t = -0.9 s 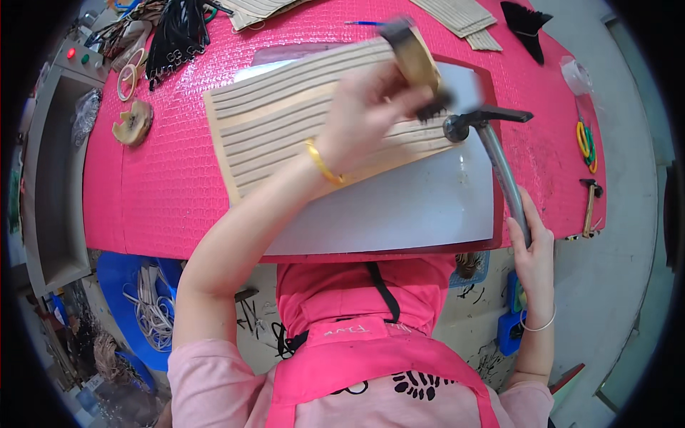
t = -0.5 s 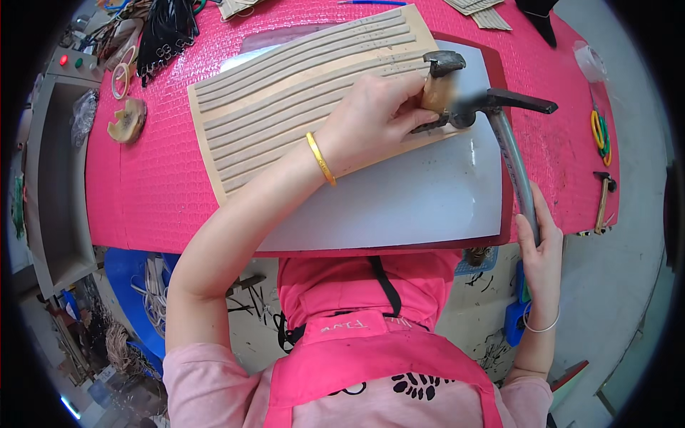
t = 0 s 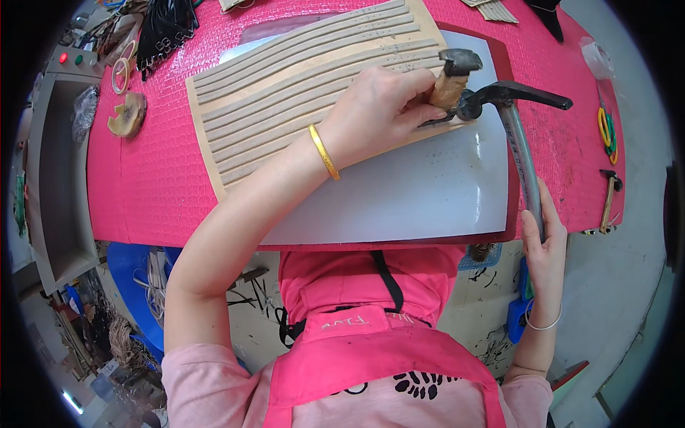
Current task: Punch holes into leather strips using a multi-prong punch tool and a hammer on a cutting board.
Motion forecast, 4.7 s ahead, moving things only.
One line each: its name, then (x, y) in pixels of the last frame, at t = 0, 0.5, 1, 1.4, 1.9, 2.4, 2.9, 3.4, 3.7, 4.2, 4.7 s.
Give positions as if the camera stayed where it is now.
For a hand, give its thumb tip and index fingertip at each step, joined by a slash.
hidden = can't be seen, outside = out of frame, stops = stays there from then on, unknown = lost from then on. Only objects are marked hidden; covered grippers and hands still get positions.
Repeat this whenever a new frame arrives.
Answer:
multi-prong punch tool: (451, 86) (461, 94) (455, 101) (140, 149) (160, 189) stops
hammer with gray handle: (517, 141) (514, 141) (510, 142) (562, 141) (563, 147) stops
tan sheet of leather strips: (319, 94) (319, 94) (319, 94) (319, 94) (325, 97) (336, 142) (334, 141) (339, 146) (337, 144) (339, 134) (331, 154)
large yellow and green scissors: (605, 120) (605, 120) (605, 120) (605, 120) (605, 120) (605, 120) (598, 116) (620, 120) (410, 106) (400, 115) (403, 115)
left hand: (437, 117)/(425, 102) (443, 123)/(433, 109) (445, 120)/(438, 103) (143, 154)/(152, 142) (345, 154)/(332, 91) (357, 211)/(372, 161) (369, 192)/(363, 137) (354, 167)/(353, 124) (382, 205)/(372, 155) (409, 343)/(435, 304) (387, 346)/(408, 309)
right hand: (531, 222)/(540, 189) (648, 256)/(662, 214) (536, 220)/(545, 184) (565, 194)/(574, 171) (454, 191)/(436, 137) (611, 139)/(613, 131) (598, 127)/(606, 120) (613, 136)/(617, 106) (418, 125)/(411, 72) (405, 127)/(392, 85) (409, 129)/(398, 87)

